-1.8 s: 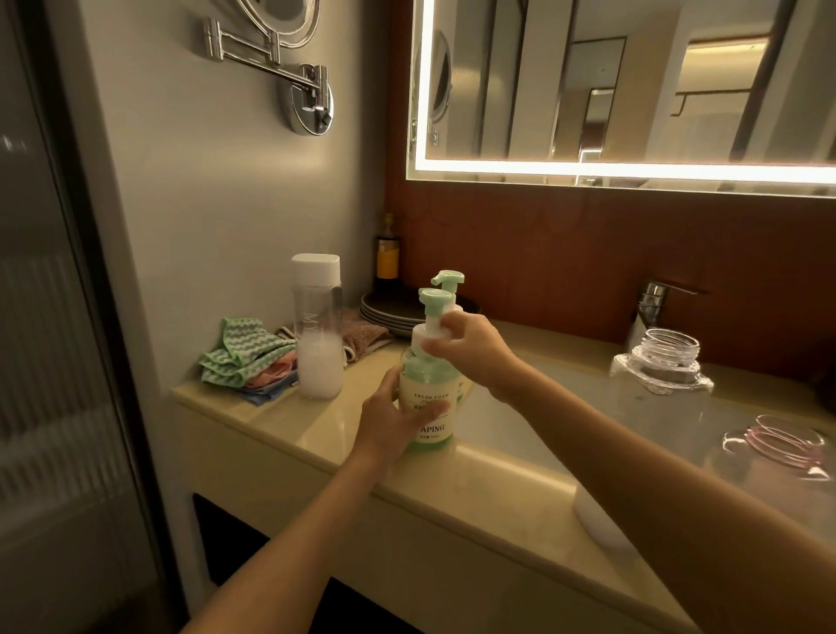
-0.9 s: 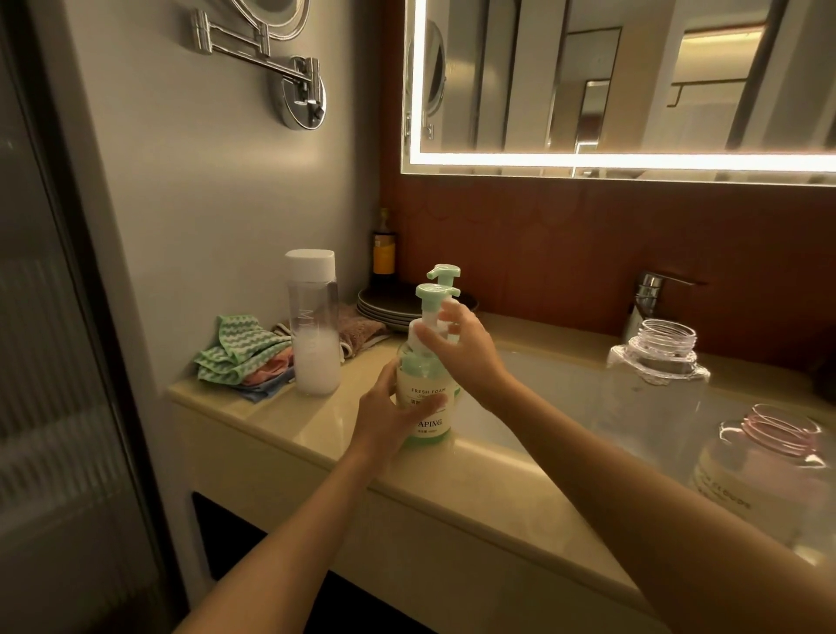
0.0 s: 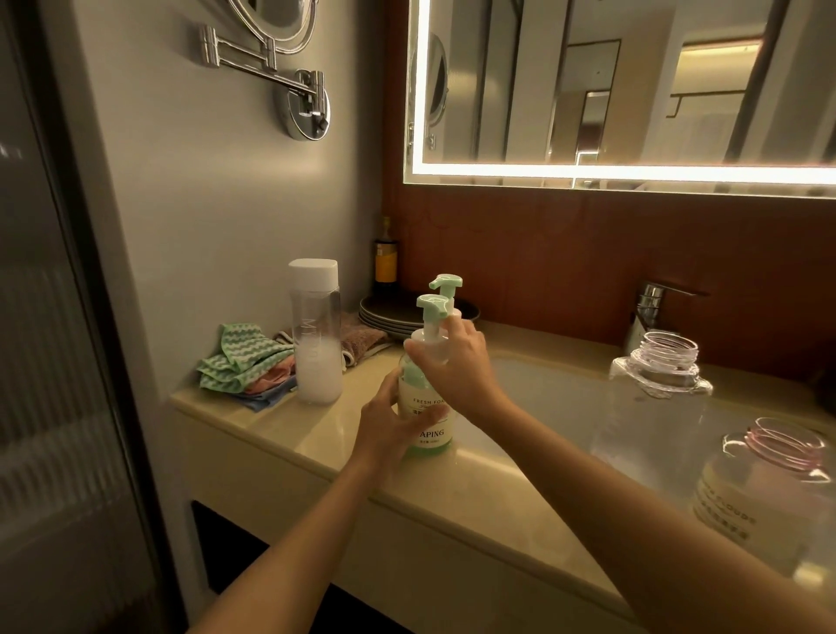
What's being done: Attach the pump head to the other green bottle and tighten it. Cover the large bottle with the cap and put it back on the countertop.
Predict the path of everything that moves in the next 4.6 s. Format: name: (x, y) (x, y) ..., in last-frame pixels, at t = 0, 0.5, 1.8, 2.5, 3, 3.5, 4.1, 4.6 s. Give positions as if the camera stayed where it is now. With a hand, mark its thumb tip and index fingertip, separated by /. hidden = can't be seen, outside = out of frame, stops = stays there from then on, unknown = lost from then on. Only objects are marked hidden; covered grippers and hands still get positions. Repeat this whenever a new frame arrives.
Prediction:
green pump head: (432, 318) (431, 318) (391, 319) stops
white bottle cap: hidden hidden outside outside outside (730, 342) (698, 361) (696, 355)
large clear bottle: (649, 429) (649, 429) (649, 429) (649, 429) (649, 429) (645, 456) stops
left hand: (443, 405)/(414, 368) (443, 405)/(412, 368) (641, 488)/(611, 462) (756, 532)/(731, 520) (731, 451)/(633, 374) (700, 447)/(616, 368) stops
right hand: (407, 338)/(434, 317) (412, 336)/(425, 328) (707, 440)/(710, 443) outside (810, 368)/(824, 318) (664, 330)/(659, 290) (635, 339)/(644, 313) (621, 343)/(636, 310)

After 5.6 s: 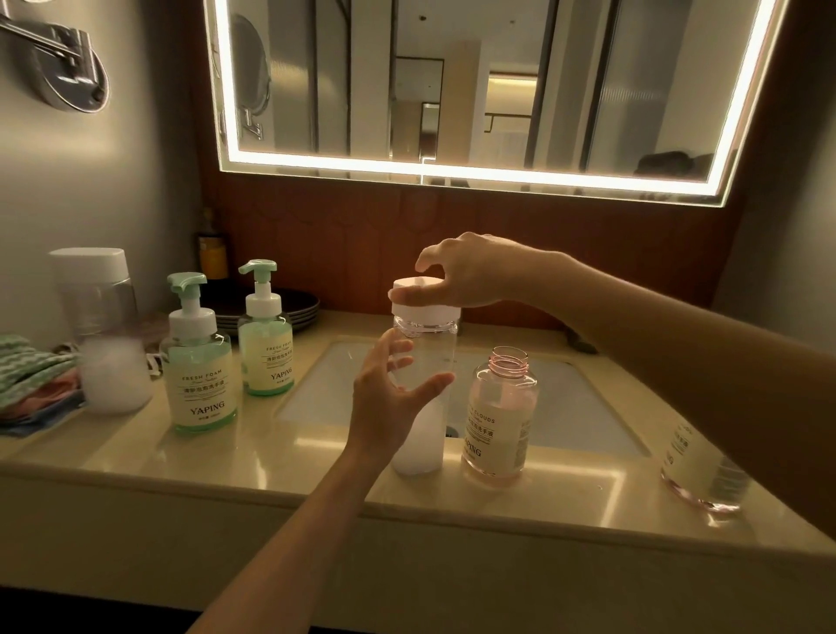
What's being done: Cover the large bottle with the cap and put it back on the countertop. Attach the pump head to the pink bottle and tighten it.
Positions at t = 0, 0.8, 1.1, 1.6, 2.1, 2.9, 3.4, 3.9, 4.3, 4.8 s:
white bottle cap: (425, 301) (423, 302) (424, 301) (424, 302) (426, 304) (426, 306) (404, 305) (382, 304) stops
large clear bottle: (423, 395) (423, 394) (423, 394) (422, 394) (425, 396) (423, 397) (398, 393) (380, 399) stops
left hand: (454, 373)/(404, 325) (453, 372)/(405, 324) (453, 370)/(403, 323) (455, 369)/(403, 324) (456, 370)/(404, 323) (454, 371)/(401, 324) (426, 374)/(380, 319) (383, 348)/(325, 320) (562, 441)/(537, 422) (693, 470)/(691, 473)
right hand: (388, 291)/(413, 269) (395, 305)/(399, 276) (403, 312)/(394, 273) (395, 308)/(403, 274) (401, 306)/(442, 294) (387, 312)/(414, 286) (388, 266)/(407, 266) (505, 292)/(511, 308) (582, 374)/(583, 390) outside

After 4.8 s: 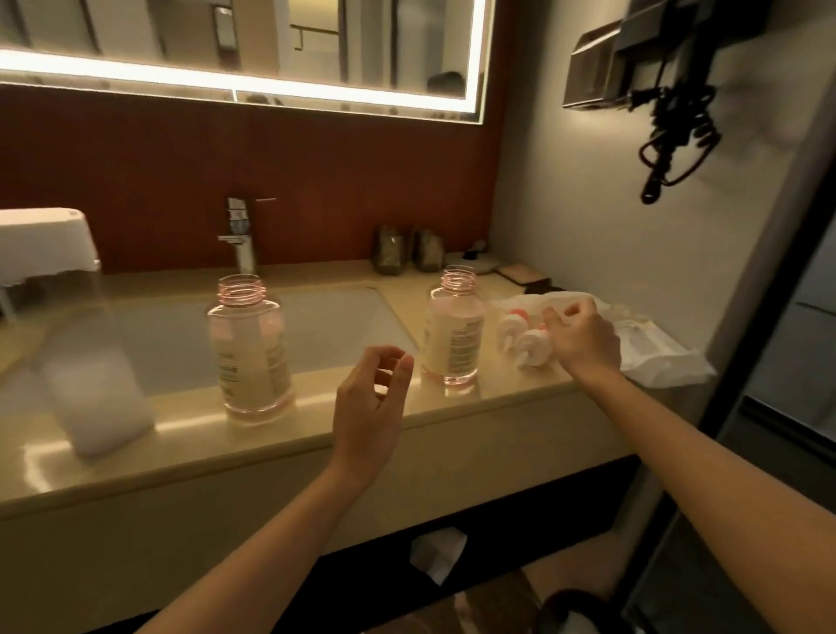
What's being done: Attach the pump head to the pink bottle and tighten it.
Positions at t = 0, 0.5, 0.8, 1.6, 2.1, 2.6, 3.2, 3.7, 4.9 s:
pink pump head: (533, 346) (533, 343) (531, 282) (291, 117) (223, 232) (227, 256) stops
left hand: (412, 354)/(410, 357) (419, 344)/(419, 344) (380, 328)/(374, 326) (288, 344)/(202, 290) (284, 336)/(223, 296) stops
right hand: (548, 303)/(564, 310) (518, 326)/(526, 342) (524, 260)/(532, 286) (292, 123)/(312, 132) (229, 255)/(245, 224) (235, 275)/(246, 247) (217, 274)/(242, 260) (209, 295)/(244, 251) (220, 291)/(228, 256)

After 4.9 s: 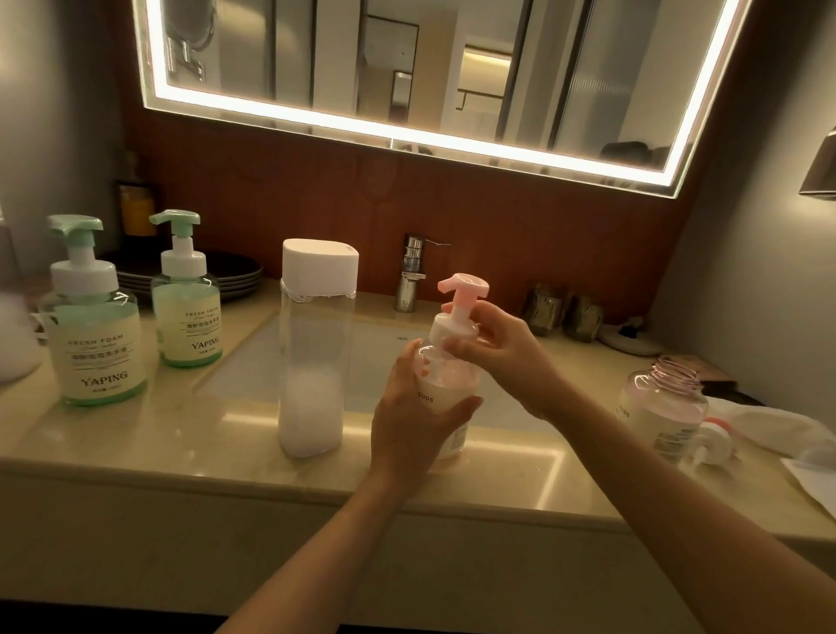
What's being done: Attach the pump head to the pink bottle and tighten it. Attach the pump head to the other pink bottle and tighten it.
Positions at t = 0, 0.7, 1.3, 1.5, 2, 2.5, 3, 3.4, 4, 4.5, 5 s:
pink pump head: (712, 441) (712, 441) (712, 441) (712, 441) (712, 441) (712, 441) (712, 441) (712, 441) (695, 428) outside (709, 327)
left hand: (484, 393)/(425, 338) (486, 393)/(425, 338) (484, 393)/(424, 339) (483, 395)/(426, 337) (483, 397)/(426, 336) (484, 395)/(425, 337) (466, 375)/(409, 339) (655, 440)/(593, 382) (674, 456)/(630, 383) (670, 457)/(637, 387) (667, 453)/(632, 387)
right hand: (438, 336)/(444, 304) (432, 329)/(451, 302) (440, 324)/(449, 301) (437, 328)/(457, 314) (432, 323)/(459, 293) (434, 323)/(459, 283) (530, 326)/(528, 315) (737, 366)/(733, 383) (677, 407)/(695, 426) outside/(815, 288) (700, 339)/(701, 317)

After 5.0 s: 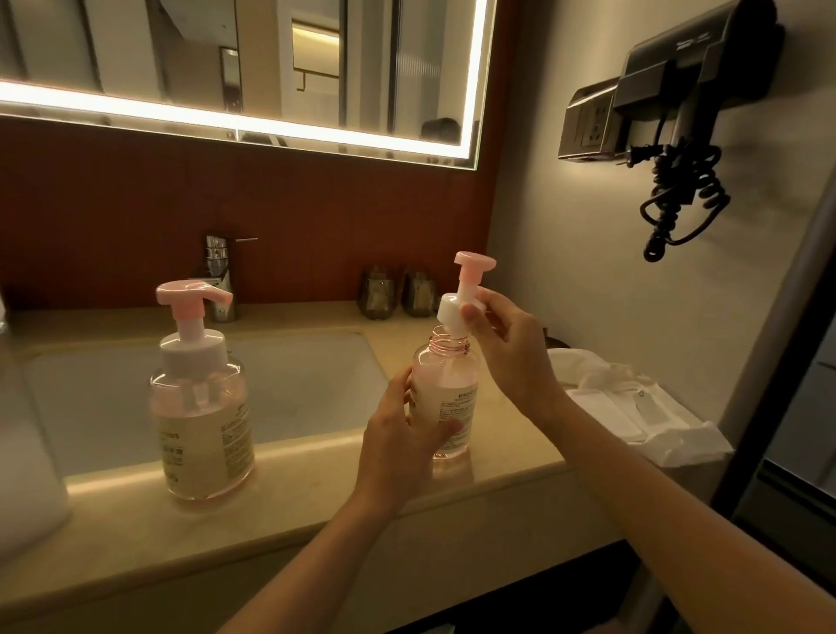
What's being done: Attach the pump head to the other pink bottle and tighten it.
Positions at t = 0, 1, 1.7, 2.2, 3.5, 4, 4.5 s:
white bottle cap: outside outside outside outside outside outside (276, 281)
large clear bottle: (23, 451) (23, 451) (23, 451) (23, 451) (23, 451) (23, 451) (298, 381)
pink pump head: (191, 328) (191, 328) (191, 328) (191, 328) (191, 328) (191, 328) (404, 324)
pink labeled bottle: (204, 429) (204, 429) (204, 429) (204, 429) (204, 429) (200, 432) (396, 414)
pink pump head: (465, 292) (452, 313) (450, 314) (453, 316) (482, 289) stops
pink labeled bottle: (444, 396) (443, 397) (444, 398) (445, 399) (474, 364) stops
left hand: (458, 418)/(424, 361) (459, 416)/(422, 361) (458, 417)/(421, 359) (457, 418)/(422, 360) (129, 452)/(76, 430) (40, 448)/outside (322, 396)/(260, 341)
right hand: (463, 303)/(469, 281) (418, 334)/(458, 312) (434, 332)/(445, 306) (432, 337)/(455, 311) (242, 409)/(292, 350) (162, 436)/(223, 350) (374, 416)/(415, 349)

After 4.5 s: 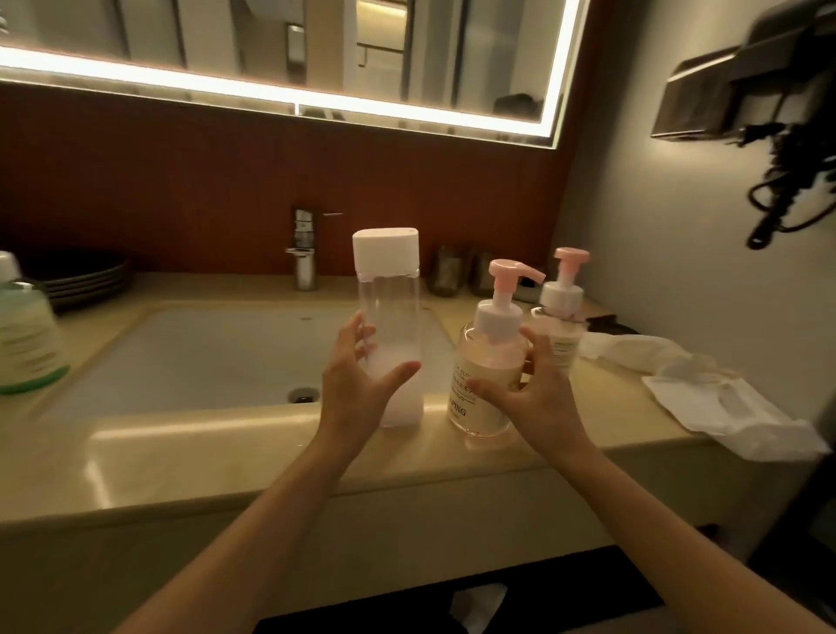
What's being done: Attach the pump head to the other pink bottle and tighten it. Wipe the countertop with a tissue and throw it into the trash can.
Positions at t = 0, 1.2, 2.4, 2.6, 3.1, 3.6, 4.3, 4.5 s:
white bottle cap: (387, 252) (532, 236) stops
large clear bottle: (392, 346) (521, 294) stops
pink pump head: (503, 298) (621, 285) stops
pink labeled bottle: (486, 382) (597, 355) stops
white tissue: (634, 350) (634, 350) (596, 365) (502, 371) (326, 378) (365, 455) (509, 387) (499, 372)
left hand: (419, 360)/(364, 307) (539, 302)/(505, 283) (568, 382)/(548, 350) (495, 395)/(474, 370) (262, 330)/(270, 339) (339, 432)/(348, 412) (496, 383)/(493, 368) (488, 362)/(485, 353)
right hand: (467, 382)/(505, 324) (672, 347)/(688, 330) (558, 308)/(565, 306) (467, 307)/(471, 302) (366, 349)/(374, 349) (373, 431)/(374, 395) (518, 393)/(514, 378) (507, 372)/(508, 372)

